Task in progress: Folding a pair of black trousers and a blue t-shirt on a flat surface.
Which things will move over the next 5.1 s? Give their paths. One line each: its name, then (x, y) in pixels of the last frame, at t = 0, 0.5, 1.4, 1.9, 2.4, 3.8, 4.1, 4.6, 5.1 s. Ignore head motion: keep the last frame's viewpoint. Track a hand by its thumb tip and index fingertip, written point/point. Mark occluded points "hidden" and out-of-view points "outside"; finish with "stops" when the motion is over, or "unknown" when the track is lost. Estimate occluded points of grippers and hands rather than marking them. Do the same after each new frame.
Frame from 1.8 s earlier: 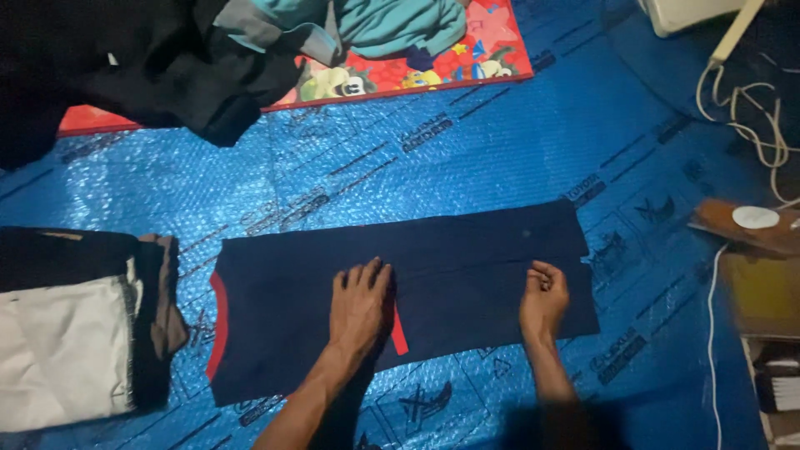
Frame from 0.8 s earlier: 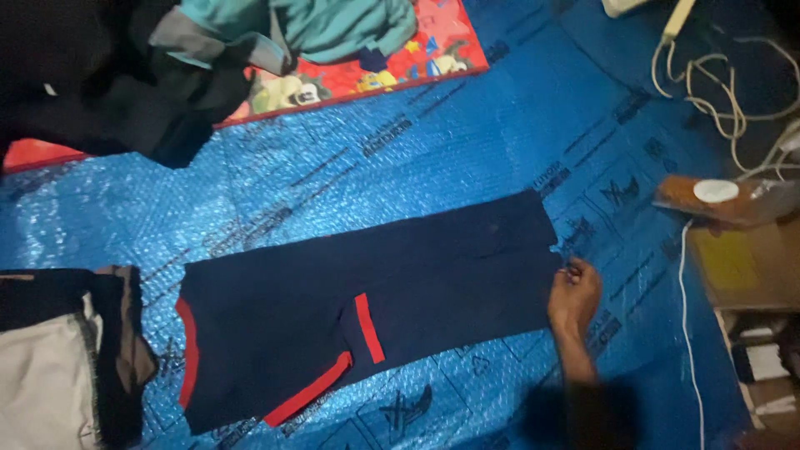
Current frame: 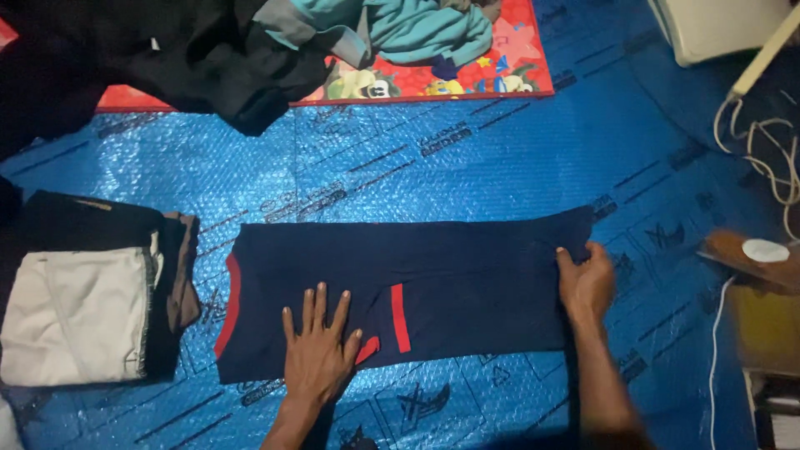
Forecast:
navy t-shirt with red trim: (402, 294) (347, 298) (342, 297) (339, 296) (333, 296) (340, 298) (401, 294) (421, 295) (411, 299)
left hand: (358, 332)/(344, 292) (336, 328)/(324, 297) (334, 336)/(318, 326) (337, 346)/(316, 332) (314, 349)/(299, 336) (375, 309)/(356, 267) (399, 330)/(388, 289) (378, 340)/(359, 299) (492, 409)/(447, 327)
right hand: (557, 252)/(583, 246) (365, 320)/(369, 288) (450, 288)/(467, 269) (350, 247)/(352, 216) (325, 237)/(327, 214) (439, 283)/(459, 280) (498, 282)/(517, 279) (515, 297)/(521, 291) (479, 284)/(500, 261)

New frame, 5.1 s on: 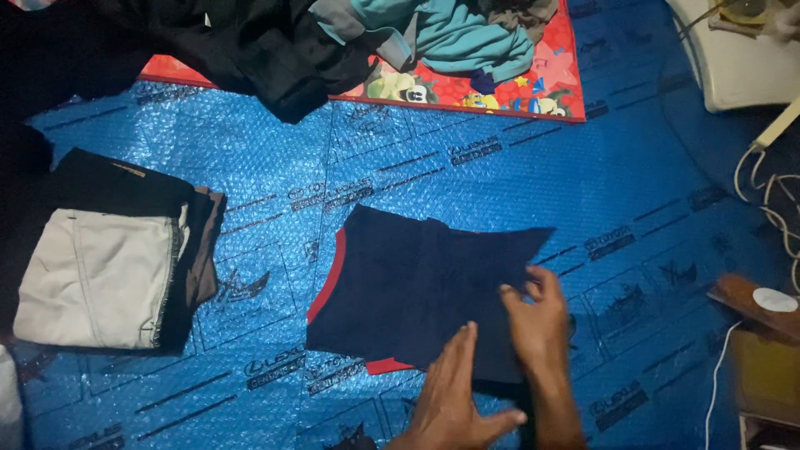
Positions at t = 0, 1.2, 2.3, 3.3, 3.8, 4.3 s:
navy t-shirt with red trim: (431, 297) (382, 282) (373, 286) stops
left hand: (510, 412)/(469, 327) (348, 314)/(355, 302) (328, 323)/(294, 316) (346, 310)/(313, 277) (400, 327)/(370, 286) (403, 331)/(371, 284)
right hand: (503, 288)/(525, 268) (410, 262)/(429, 232) (410, 249)/(416, 230) (396, 245)/(401, 211) (345, 292)/(337, 263) (395, 227)/(400, 198)

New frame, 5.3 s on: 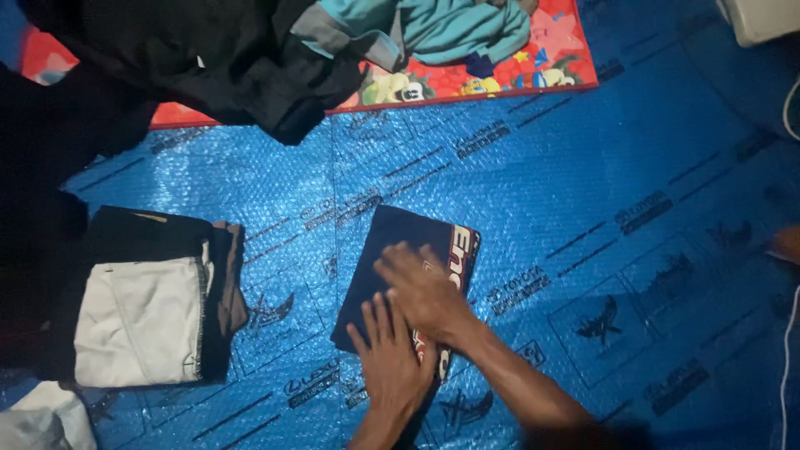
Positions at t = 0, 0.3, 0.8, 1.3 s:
left hand: (436, 339)/(395, 299) (419, 330)/(386, 286) (423, 328)/(381, 289) (438, 347)/(405, 305)
right hand: (397, 287)/(391, 256) (407, 287)/(395, 259) (432, 269)/(431, 237) (447, 309)/(460, 297)

